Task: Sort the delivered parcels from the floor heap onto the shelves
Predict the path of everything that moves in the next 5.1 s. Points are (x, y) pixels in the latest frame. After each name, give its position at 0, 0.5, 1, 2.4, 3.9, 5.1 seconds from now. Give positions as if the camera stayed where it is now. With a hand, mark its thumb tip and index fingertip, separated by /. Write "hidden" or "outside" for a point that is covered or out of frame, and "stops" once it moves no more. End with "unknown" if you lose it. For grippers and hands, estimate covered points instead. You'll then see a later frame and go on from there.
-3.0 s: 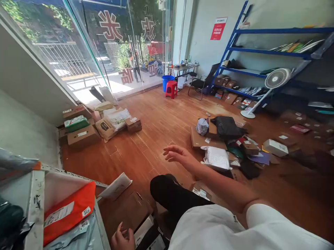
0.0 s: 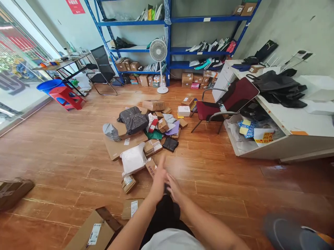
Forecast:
purple plastic mailer: (174, 128) (174, 128) (174, 128) (172, 149) (164, 141) (164, 141)
small brown cardboard box with barcode: (163, 125) (163, 125) (163, 125) (163, 125) (173, 131) (171, 133)
left hand: (163, 170)/(166, 158) (169, 118)/(173, 121) (176, 128)/(174, 126) (162, 147)/(160, 146) (175, 135)/(173, 136) (168, 135)/(167, 135)
right hand: (160, 183)/(160, 173) (166, 124)/(163, 119) (173, 117)/(171, 122) (173, 131)/(171, 127) (169, 125)/(168, 124) (172, 128)/(172, 128)

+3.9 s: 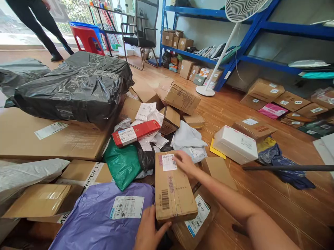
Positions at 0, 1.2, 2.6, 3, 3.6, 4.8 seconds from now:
small brown cardboard box with barcode: (174, 186) (147, 218) outside stops
pale grey-white plastic mailer: (191, 149) (175, 162) outside (56, 244) (96, 204) (122, 179)
green plastic mailer: (123, 163) (123, 163) (51, 134) outside outside outside
left hand: (168, 224)/(163, 212) (123, 224)/(130, 204) outside/(86, 203) outside outside outside
right hand: (173, 159)/(172, 152) (171, 196)/(170, 198) (65, 142)/(84, 121) outside (97, 225)/(91, 221) (128, 195)/(126, 182)

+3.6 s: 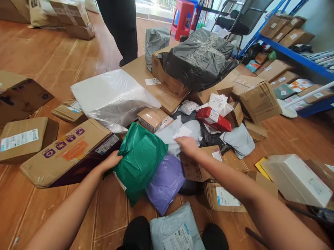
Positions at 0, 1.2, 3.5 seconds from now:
pale grey-white plastic mailer: (178, 135) (191, 133) (191, 133)
green plastic mailer: (140, 160) (144, 160) (133, 165)
left hand: (124, 159)/(127, 158) (133, 164)/(126, 155) (184, 184)/(183, 186)
right hand: (181, 145)/(175, 142) (198, 143)/(198, 135) (180, 192)/(167, 199)

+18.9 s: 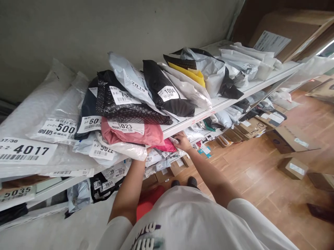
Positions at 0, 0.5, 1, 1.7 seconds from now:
bright pink plastic mailer: hidden (138, 174) (195, 162) outside
right hand: (173, 143)/(173, 140) (162, 158)/(160, 154) (204, 174)/(204, 160) outside

